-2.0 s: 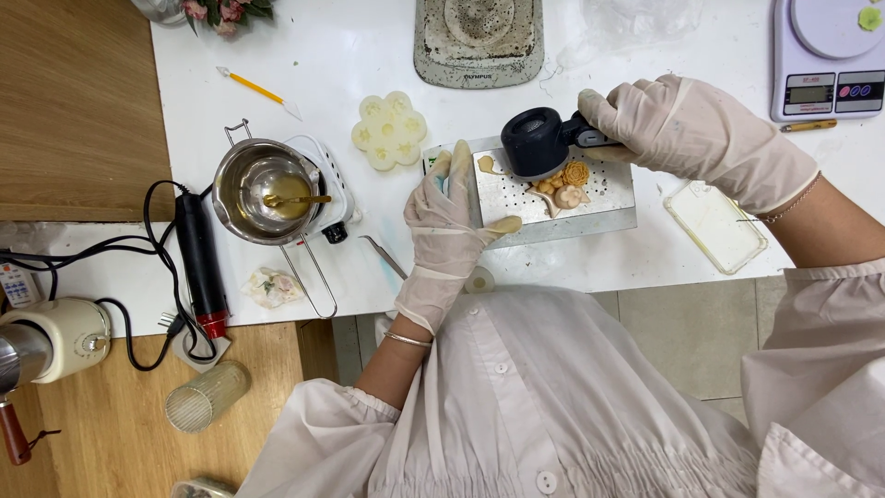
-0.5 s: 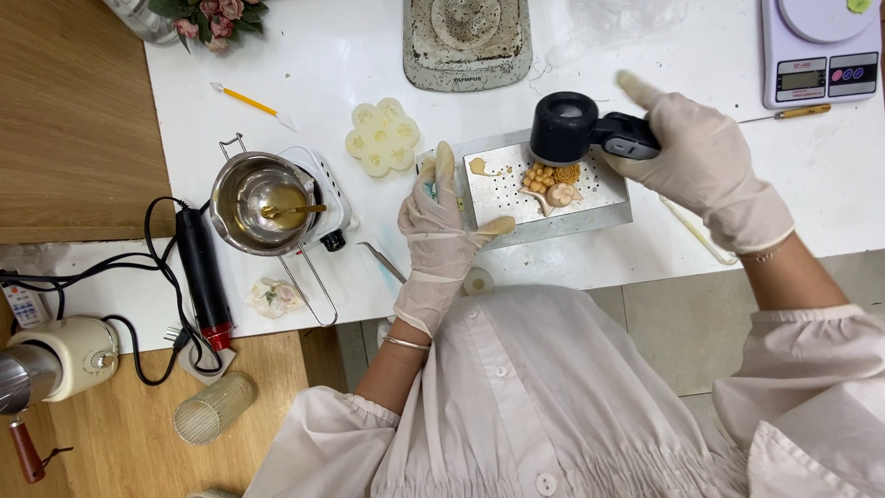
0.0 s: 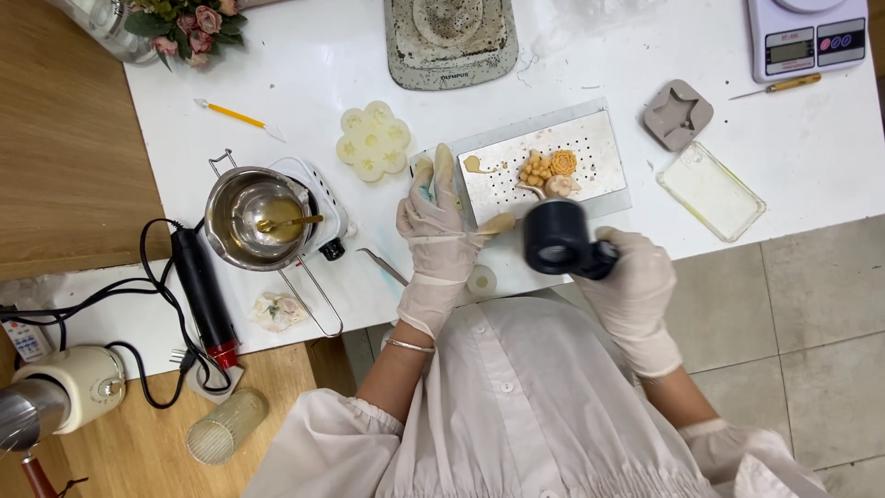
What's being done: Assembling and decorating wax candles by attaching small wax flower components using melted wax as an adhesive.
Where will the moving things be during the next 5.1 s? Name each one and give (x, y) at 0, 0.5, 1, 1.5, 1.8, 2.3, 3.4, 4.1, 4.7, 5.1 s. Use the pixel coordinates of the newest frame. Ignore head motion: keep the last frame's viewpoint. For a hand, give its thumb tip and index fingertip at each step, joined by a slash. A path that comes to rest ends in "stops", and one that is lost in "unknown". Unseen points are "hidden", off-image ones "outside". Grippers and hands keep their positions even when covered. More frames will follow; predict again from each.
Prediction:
dark blue handheld fan: (570, 246) (552, 234) stops
right hand: (569, 255)/(606, 230) (557, 244)/(587, 225) stops

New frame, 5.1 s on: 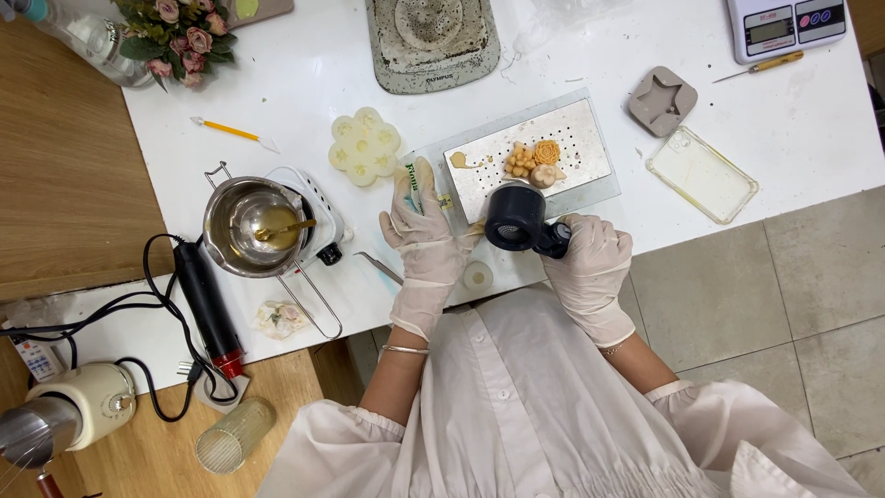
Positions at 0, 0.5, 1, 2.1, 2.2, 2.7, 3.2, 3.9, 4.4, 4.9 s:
dark blue handheld fan: (530, 225) (528, 226) (526, 226) (526, 224) (526, 223) (526, 223) (526, 223) (526, 224) (547, 236) (670, 208)
left hand: (492, 222)/(419, 166) (492, 223)/(424, 166) (488, 224)/(430, 165) (484, 228)/(429, 165) (484, 229)/(429, 165) (484, 231)/(431, 166) (484, 230)/(431, 167) (486, 229)/(433, 169) (512, 227)/(449, 157) (564, 213)/(510, 129)
right hand: (546, 235)/(566, 222) (542, 235)/(564, 222) (543, 237)/(560, 221) (539, 235)/(563, 223) (537, 234)/(563, 221) (535, 234)/(564, 221) (535, 234)/(564, 221) (535, 235)/(563, 223) (540, 247)/(571, 224) (636, 231)/(669, 208)

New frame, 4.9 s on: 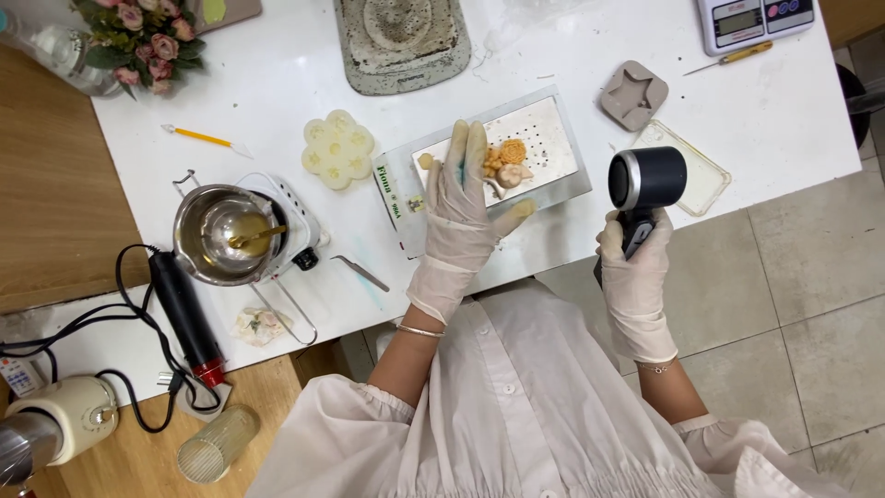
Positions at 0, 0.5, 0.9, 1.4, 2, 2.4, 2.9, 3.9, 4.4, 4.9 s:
dark blue handheld fan: (642, 202) (701, 177) (681, 169) (582, 109) (643, 75) (663, 75) (692, 71) (646, 130) (688, 92) (688, 92)
star candle with orange wax flowers: (503, 166) (493, 175) (496, 171) (496, 174) (506, 171) (511, 178) (520, 180) (515, 184) (522, 184) (520, 156)
left hand: (534, 211)/(473, 129) (528, 188)/(473, 125) (509, 182)/(486, 103) (517, 186)/(476, 100) (533, 187)/(486, 134) (535, 181)/(487, 144) (561, 195)/(516, 129) (550, 197)/(504, 147) (568, 198)/(526, 143) (495, 138)/(542, 115)
right hand: (609, 227)/(641, 202) (636, 211)/(664, 190) (631, 208)/(656, 188) (570, 181)/(594, 142) (587, 160)/(599, 116) (587, 162)/(597, 116) (591, 165)/(606, 111) (595, 167)/(626, 142) (571, 123)/(570, 109) (612, 153)/(613, 157)

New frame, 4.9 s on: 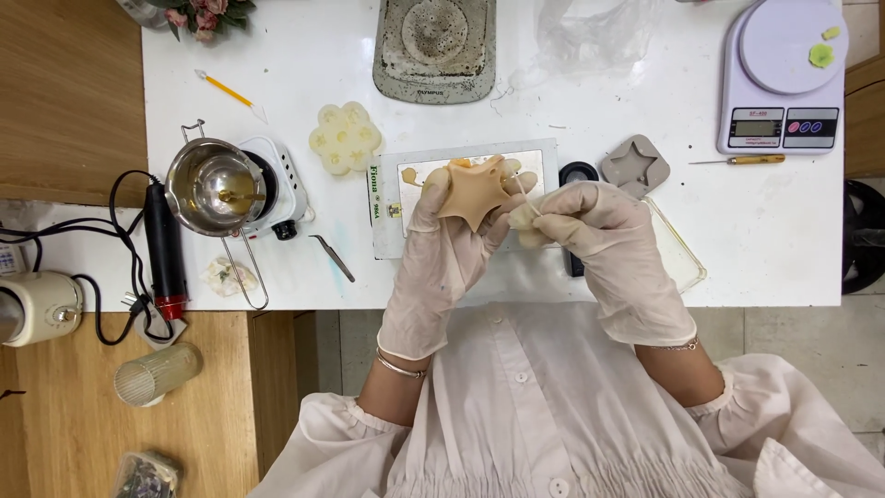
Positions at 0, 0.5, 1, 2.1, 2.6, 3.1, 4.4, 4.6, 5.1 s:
star candle with orange wax flowers: (474, 192) (476, 191) (504, 222) (526, 234) (531, 243) (516, 265) (218, 285) (213, 277) (190, 255)
long gold spoon: (242, 196) (242, 196) (242, 196) (242, 196) (242, 196) (242, 196) (233, 199) (226, 189) (282, 187)
left hand: (433, 172)/(496, 161) (440, 173)/(502, 163) (500, 246)/(520, 176) (555, 279)/(540, 182) (509, 238)/(513, 198) (498, 275)/(484, 228) (200, 298)/(206, 264) (194, 286)/(202, 255) (173, 264)/(178, 233)
right hand: (545, 218)/(545, 222) (535, 232)/(534, 237) (544, 249)/(542, 239) (568, 204)/(565, 190) (562, 202)/(559, 194) (547, 195)/(535, 201) (245, 193)/(251, 183) (239, 176)/(240, 179) (303, 157)/(292, 169)

